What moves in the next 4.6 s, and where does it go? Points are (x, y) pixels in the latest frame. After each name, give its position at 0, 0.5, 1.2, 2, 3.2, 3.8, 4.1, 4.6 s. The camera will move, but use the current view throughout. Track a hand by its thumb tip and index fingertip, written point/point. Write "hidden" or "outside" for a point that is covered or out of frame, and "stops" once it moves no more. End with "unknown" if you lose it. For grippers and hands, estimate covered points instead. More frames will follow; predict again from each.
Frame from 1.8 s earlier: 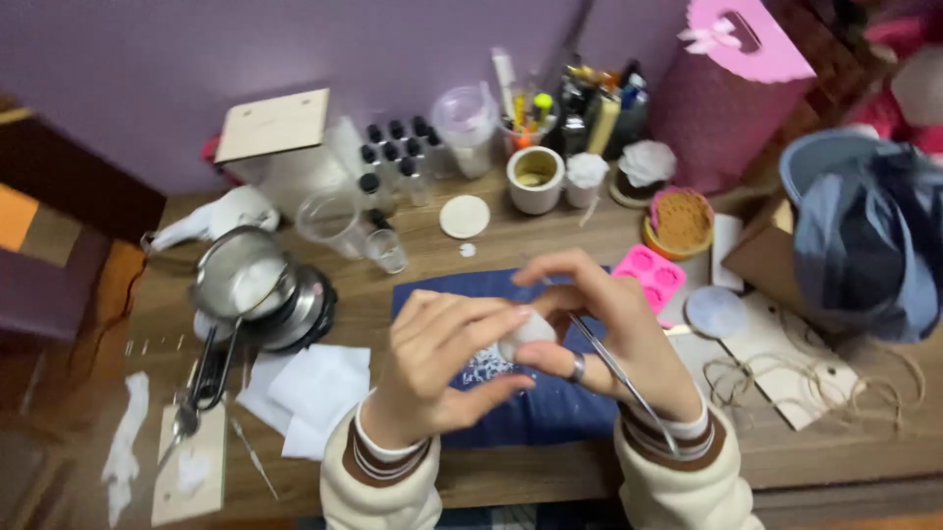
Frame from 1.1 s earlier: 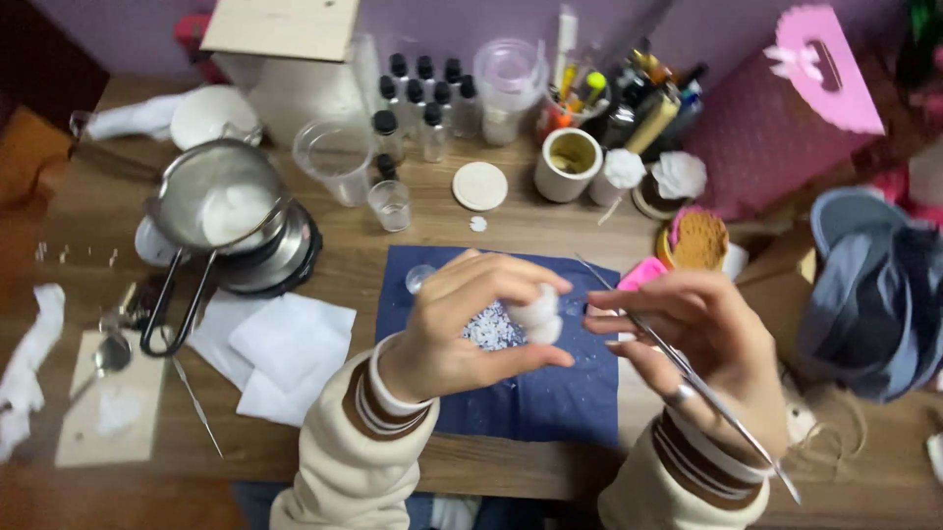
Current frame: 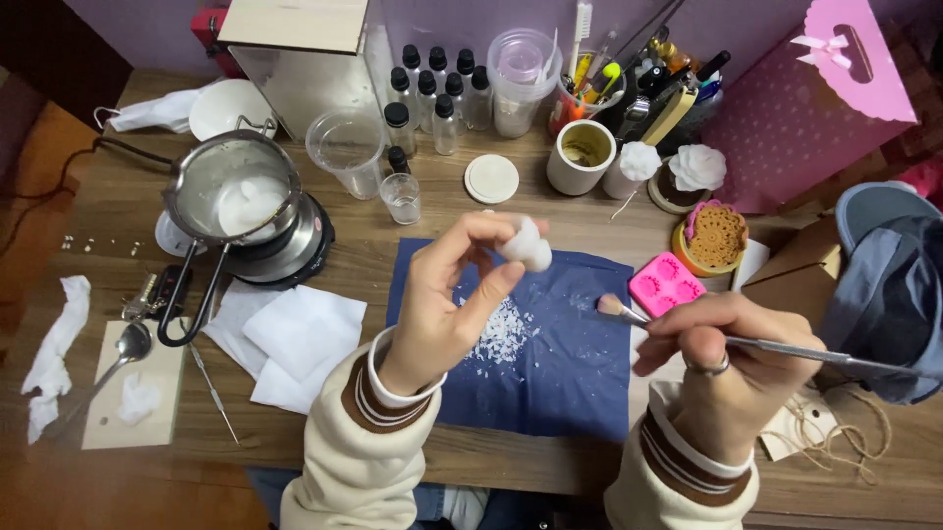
small white wax figure: (526, 246) (498, 267) (521, 294) (537, 324) (538, 327) (523, 332) (501, 304) (526, 319)
metal sculpting spatula tool: (788, 350) (712, 303) (656, 335) (663, 354) (674, 359) (642, 351) (637, 350) (659, 353)
left hand: (521, 265)/(515, 250) (484, 282)/(490, 257) (539, 341)/(519, 280) (553, 375)/(552, 303) (556, 377)/(552, 304) (542, 375)/(539, 309) (518, 340)/(514, 265) (543, 362)/(534, 293)
right hand: (700, 334)/(658, 327) (754, 364)/(697, 327) (596, 324)/(601, 315) (598, 337)/(604, 341) (608, 332)/(584, 335) (583, 346)/(567, 336) (571, 343)/(566, 327) (590, 329)/(573, 325)

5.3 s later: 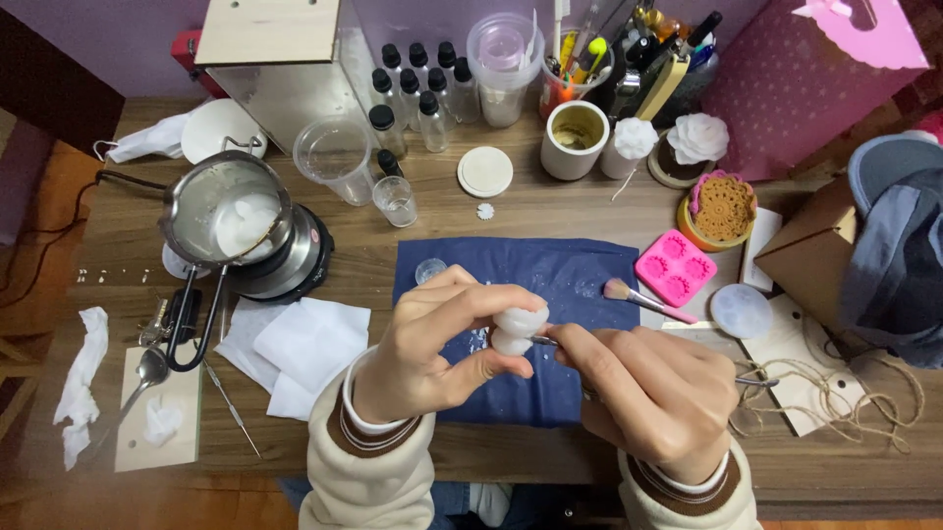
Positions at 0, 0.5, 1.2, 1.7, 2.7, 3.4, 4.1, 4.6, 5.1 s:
small white wax figure: (517, 327) (530, 332) (537, 322) (527, 328) (517, 318) (504, 299) (497, 293) (496, 298) (503, 304)
metal sculpting spatula tool: (651, 362) (646, 359) (667, 356) (641, 352) (623, 339) (649, 333) (640, 320) (646, 322) (657, 324)
left hand: (530, 373)/(533, 304) (543, 371)/(544, 320) (565, 363)/(547, 302) (561, 380)/(551, 304) (552, 342)/(538, 300) (539, 321)/(521, 269) (534, 306)/(519, 262) (532, 307)/(517, 263) (541, 315)/(527, 272)
right hand: (572, 349)/(562, 328) (580, 344)/(550, 330) (599, 343)/(584, 327) (577, 351)/(572, 346) (580, 331)/(566, 332) (584, 315)/(581, 318) (598, 293)/(585, 303) (602, 299)/(591, 300) (608, 300)/(596, 301)

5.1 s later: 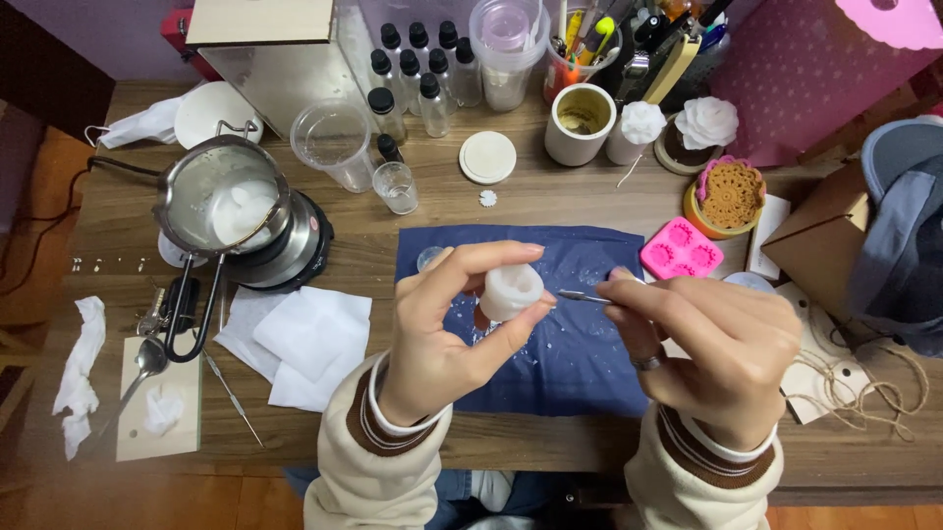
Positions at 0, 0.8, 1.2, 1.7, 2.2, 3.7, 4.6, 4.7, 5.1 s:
small white wax figure: (510, 291) (509, 325) (520, 318) (503, 318) (515, 294) (533, 301) (502, 295) (493, 297) (475, 306)
metal sculpting spatula tool: (670, 312) (647, 336) (653, 345) (630, 351) (640, 321) (654, 321) (622, 307) (615, 304) (609, 306)
left hand: (549, 303)/(536, 258) (546, 331)/(542, 318) (576, 380)/(543, 295) (564, 354)/(529, 303) (568, 321)/(534, 272) (573, 304)/(553, 290) (549, 290)/(516, 293) (540, 291)/(507, 297) (525, 304)/(491, 312)
right hand: (619, 288)/(606, 289) (579, 336)/(568, 317) (634, 342)/(583, 319) (583, 357)/(536, 337) (583, 318)/(552, 297) (588, 317)/(565, 303) (581, 319)/(547, 290) (569, 310)/(540, 289) (556, 302)/(533, 290)

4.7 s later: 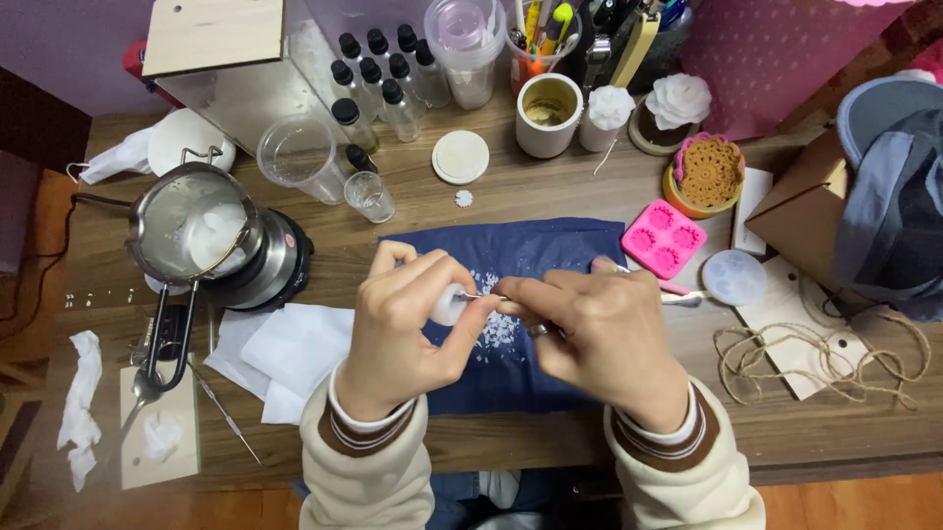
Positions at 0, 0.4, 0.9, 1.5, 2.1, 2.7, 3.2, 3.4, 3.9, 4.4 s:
small white wax figure: (449, 305) (434, 315) (475, 291) (468, 286) (476, 279) (446, 285) (445, 288) (444, 288) (448, 284) (467, 268)
metal sculpting spatula tool: (581, 299) (571, 302) (602, 299) (608, 301) (613, 292) (584, 280) (581, 282) (579, 280) (584, 281) (602, 282)
left hand: (496, 294)/(465, 303) (484, 308)/(452, 319) (506, 312)/(478, 266) (519, 306)/(489, 262) (522, 280)/(484, 269) (498, 279)/(448, 290) (492, 276)/(445, 307) (489, 275)/(441, 311) (492, 280)/(469, 277) (492, 301)/(488, 237)
right hand: (536, 309)/(504, 290) (519, 303)/(495, 293) (537, 307)/(523, 297) (548, 311)/(531, 298) (543, 286)/(537, 293) (520, 275)/(512, 291) (516, 275)/(507, 289) (515, 277)/(507, 290) (519, 280)/(514, 287) (535, 279)/(522, 276)

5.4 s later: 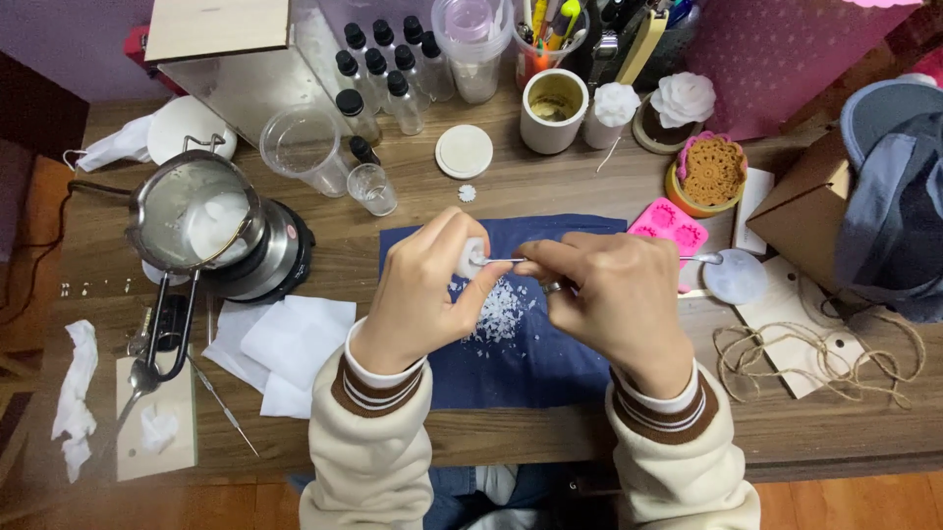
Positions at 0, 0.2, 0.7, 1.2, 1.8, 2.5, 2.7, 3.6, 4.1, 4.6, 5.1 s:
small white wax figure: (471, 258) (471, 263) (464, 272) (456, 277) (414, 268) (465, 266) (464, 268) (412, 294) (432, 305) (424, 303) (421, 304)
metal sculpting spatula tool: (598, 261) (597, 259) (595, 261) (586, 265) (586, 252) (541, 275) (537, 281) (586, 293) (583, 303) (596, 287) (601, 282)
left hand: (508, 259)/(485, 257) (508, 264)/(483, 266) (504, 269)/(477, 283) (485, 275)/(455, 304) (462, 296)/(455, 259) (476, 290)/(477, 260) (471, 295)/(477, 260) (473, 289)/(467, 282) (497, 287)/(500, 278) (492, 285)/(495, 277) (492, 285)/(477, 295)
right hand: (528, 257)/(523, 269) (526, 262)/(525, 272) (527, 262)/(527, 273) (520, 265)/(523, 283) (524, 249)/(519, 242) (480, 270)/(488, 260) (481, 269)/(483, 263) (521, 266)/(527, 264) (517, 277)/(519, 273) (537, 259)/(543, 272) (539, 263)/(546, 267)

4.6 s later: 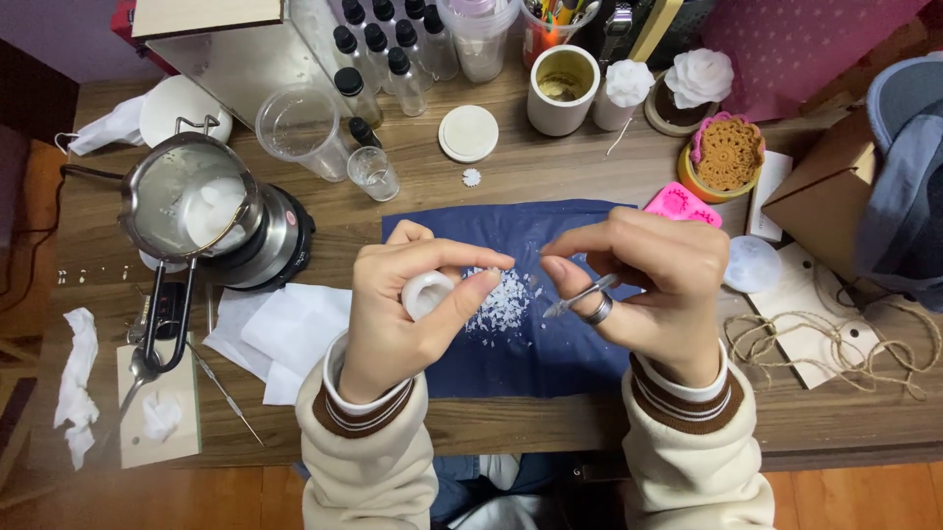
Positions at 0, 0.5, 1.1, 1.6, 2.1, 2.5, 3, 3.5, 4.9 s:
small white wax figure: (427, 296) (424, 296) (448, 287) (453, 267) (457, 283) (438, 279) (426, 266) (471, 252) (465, 262)
metal sculpting spatula tool: (611, 280) (616, 275) (609, 266) (605, 258) (600, 278) (570, 297) (557, 273) (606, 263) (581, 314)
left hand: (499, 276)/(503, 269) (499, 277)/(483, 287) (515, 274)/(496, 281) (507, 283)/(456, 249) (433, 271)/(487, 273) (403, 242)/(455, 263) (383, 213)/(440, 255) (501, 271)/(479, 231) (522, 302)/(482, 214)
right hand: (548, 249)/(554, 264) (551, 254)/(557, 258) (541, 276)/(546, 264) (548, 269)/(537, 251) (532, 285)/(526, 277) (516, 301)/(511, 299) (491, 274)/(498, 289) (523, 255)/(516, 257) (540, 312)/(526, 296)

